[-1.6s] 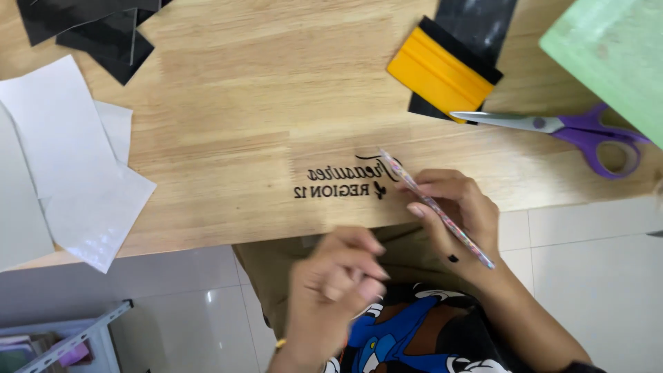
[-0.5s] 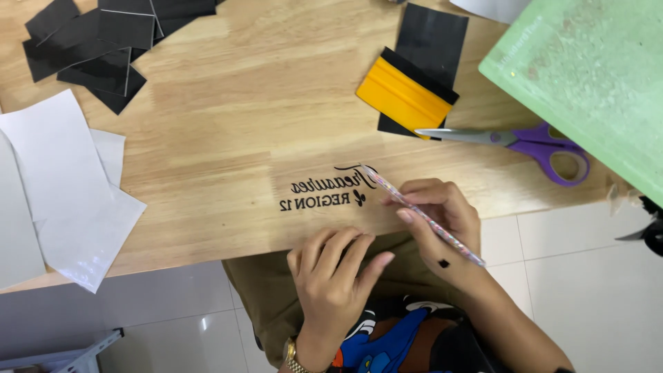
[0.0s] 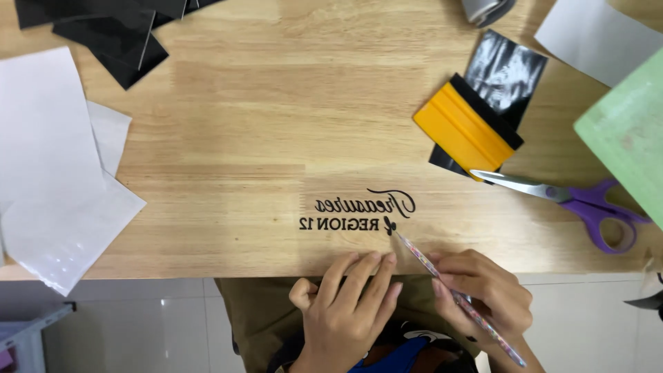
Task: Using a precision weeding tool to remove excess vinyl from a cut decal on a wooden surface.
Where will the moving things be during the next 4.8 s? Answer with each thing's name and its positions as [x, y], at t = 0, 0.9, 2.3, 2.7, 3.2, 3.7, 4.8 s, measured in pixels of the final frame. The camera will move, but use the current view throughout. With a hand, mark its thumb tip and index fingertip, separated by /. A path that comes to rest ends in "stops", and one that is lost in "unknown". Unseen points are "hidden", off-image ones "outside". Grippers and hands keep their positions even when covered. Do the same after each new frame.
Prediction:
glittery weeding pen: [460, 297] [437, 283] [435, 280] [434, 281] [436, 282] [443, 280] [504, 324]
clear film decal with black lettering: [357, 214] [357, 214] [357, 214] [357, 214] [357, 214] [357, 214] [327, 200]
left hand: [398, 279]/[391, 256] [380, 272]/[383, 252] [379, 272]/[385, 250] [378, 273]/[384, 250] [378, 271]/[385, 248] [377, 274]/[384, 248] [376, 262]/[362, 257]
right hand: [431, 280]/[444, 282] [420, 281]/[435, 281] [415, 277]/[431, 282] [414, 276]/[429, 280] [415, 277]/[429, 278] [427, 275]/[439, 276] [497, 319]/[503, 315]

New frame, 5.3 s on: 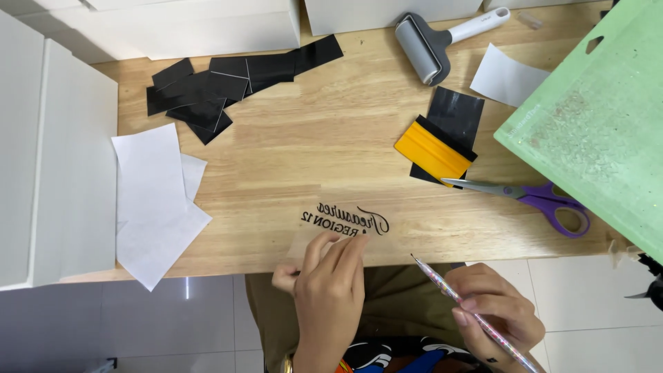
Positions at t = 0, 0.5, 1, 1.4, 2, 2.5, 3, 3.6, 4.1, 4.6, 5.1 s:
glittery weeding pen: [478, 316] [480, 334] [509, 346] [509, 259] [474, 249] [455, 244] [452, 246] [472, 261] [381, 216] [380, 219] [376, 220]
clear film decal with black lettering: [345, 223] [333, 200] stops
left hand: [354, 249]/[368, 241] [393, 274]/[393, 263] [403, 296]/[406, 292] [430, 364]/[467, 333] outside/[470, 318] [452, 368]/[451, 301] [433, 333]/[418, 266] [335, 246]/[332, 256] [349, 204]/[333, 192] [344, 203]/[333, 193] [343, 202]/[333, 193]
right hand: [456, 311]/[466, 306] [457, 329]/[464, 323] [485, 343]/[492, 338] [491, 238]/[495, 234] [452, 226]/[455, 218] [431, 222]/[431, 219] [428, 226]/[428, 220] [449, 243]/[451, 234] [366, 213]/[370, 213] [379, 227]/[373, 213] [374, 231]/[367, 216]

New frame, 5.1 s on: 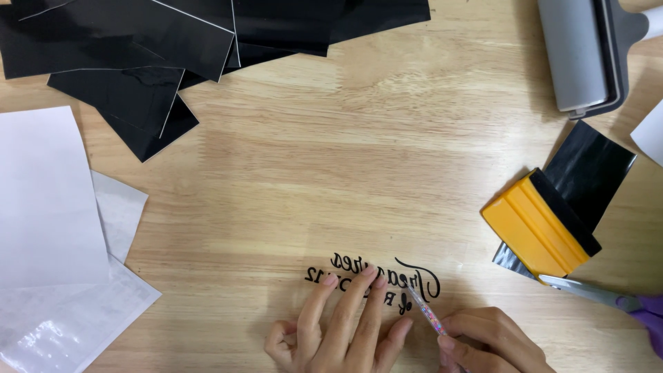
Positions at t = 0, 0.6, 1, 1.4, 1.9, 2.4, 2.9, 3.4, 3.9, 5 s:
glittery weeding pen: [448, 338] [446, 337] [448, 337] [449, 338] [449, 338] [452, 338] [454, 336] [450, 338] [476, 347] outside
clear film decal with black lettering: [373, 283] [373, 283] [373, 283] [373, 283] [373, 283] [373, 283] [373, 283] [373, 283] [360, 286] [368, 361]
left hand: [407, 318]/[382, 277] [407, 319]/[381, 277] [406, 320]/[380, 278] [407, 323]/[392, 279] [407, 316]/[400, 273] [403, 313]/[401, 274] [405, 319]/[400, 274] [408, 318]/[379, 273] [389, 338]/[299, 294] outside
right hand: [438, 348]/[437, 335] [436, 346]/[438, 333] [437, 341]/[438, 328] [439, 342]/[440, 330] [440, 347]/[441, 330] [444, 346]/[444, 332] [446, 341]/[448, 333] [441, 343]/[440, 336] [463, 359]/[473, 329] outside

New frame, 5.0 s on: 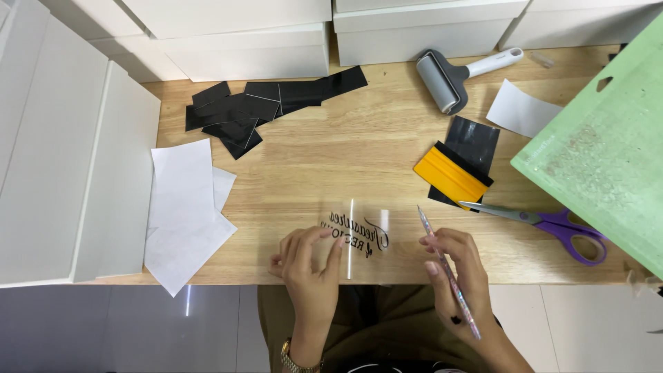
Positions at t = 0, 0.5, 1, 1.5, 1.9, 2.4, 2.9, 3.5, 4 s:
glittery weeding pen: [449, 271] [460, 268] [464, 264] [471, 247] [482, 253] [478, 250] [467, 246] [438, 265] [403, 259]
clear film decal with black lettering: [353, 234] [358, 234] [351, 220] stops
left hand: [344, 238]/[334, 238] [347, 237]/[325, 226] [346, 249]/[343, 240] [461, 321]/[459, 315] [462, 320]/[463, 314] [461, 335]/[457, 306] [453, 347]/[437, 308] [364, 250]/[363, 246] [367, 242]/[361, 242]
right hand: [432, 263]/[427, 241] [445, 254]/[439, 236] [448, 253]/[441, 233] [455, 230]/[441, 217] [468, 237]/[457, 222] [464, 233]/[453, 220] [453, 230]/[442, 216] [414, 248]/[413, 245] [386, 251]/[390, 250]

